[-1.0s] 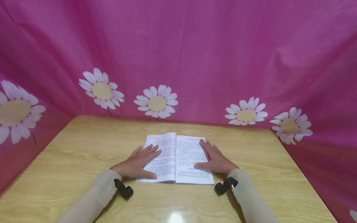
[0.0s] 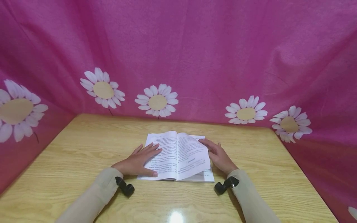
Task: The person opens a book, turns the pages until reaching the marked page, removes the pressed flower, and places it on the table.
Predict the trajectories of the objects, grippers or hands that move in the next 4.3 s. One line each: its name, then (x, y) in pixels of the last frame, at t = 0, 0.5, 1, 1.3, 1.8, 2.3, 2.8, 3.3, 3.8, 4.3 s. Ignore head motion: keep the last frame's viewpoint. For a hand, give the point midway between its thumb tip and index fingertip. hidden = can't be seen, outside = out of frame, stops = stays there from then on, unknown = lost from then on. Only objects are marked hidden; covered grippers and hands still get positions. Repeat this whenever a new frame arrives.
right hand: (203, 143) (197, 145) (179, 159) (177, 161) (173, 167) (173, 168) (174, 164) (192, 147) (197, 147) (197, 148)

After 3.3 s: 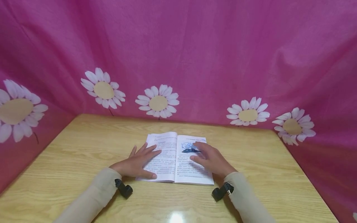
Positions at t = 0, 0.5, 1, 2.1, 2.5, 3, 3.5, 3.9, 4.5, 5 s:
right hand: (193, 149) (198, 148) (198, 149) (203, 143) (199, 144) (182, 155) (177, 160) (174, 163) (174, 164) (177, 159)

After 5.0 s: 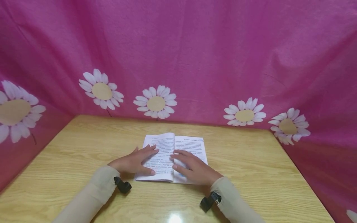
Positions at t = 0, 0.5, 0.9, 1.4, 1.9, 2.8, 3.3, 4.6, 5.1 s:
right hand: (175, 158) (197, 146) unknown

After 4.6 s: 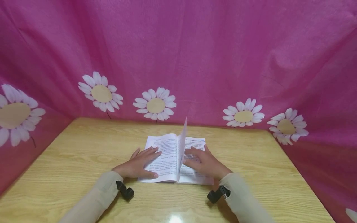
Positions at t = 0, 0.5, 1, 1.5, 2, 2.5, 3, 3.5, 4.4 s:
left hand: (163, 160) (154, 143) (149, 135) (162, 152) (163, 161) unknown
right hand: (185, 154) (177, 161) (172, 167) (170, 169) (171, 166) (182, 153) (198, 148) stops

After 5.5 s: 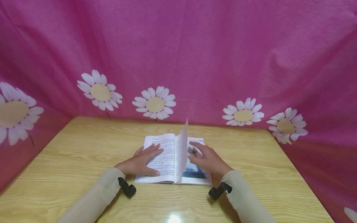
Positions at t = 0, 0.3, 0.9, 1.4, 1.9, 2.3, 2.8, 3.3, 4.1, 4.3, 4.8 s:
left hand: (165, 158) (163, 151) (144, 130) (158, 142) (162, 159) stops
right hand: (188, 147) (179, 158) (173, 163) unknown

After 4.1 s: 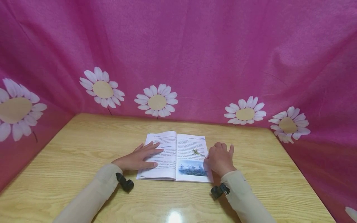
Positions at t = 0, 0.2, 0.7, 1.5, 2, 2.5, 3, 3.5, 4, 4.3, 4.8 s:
small green pressed flower: (196, 152) (196, 153) (196, 153) (198, 152) (205, 146) (222, 144) stops
right hand: (210, 159) (210, 159) (211, 158) (210, 157) (214, 151) (226, 149) (229, 153) (230, 155) (227, 152) (213, 150) (205, 160)

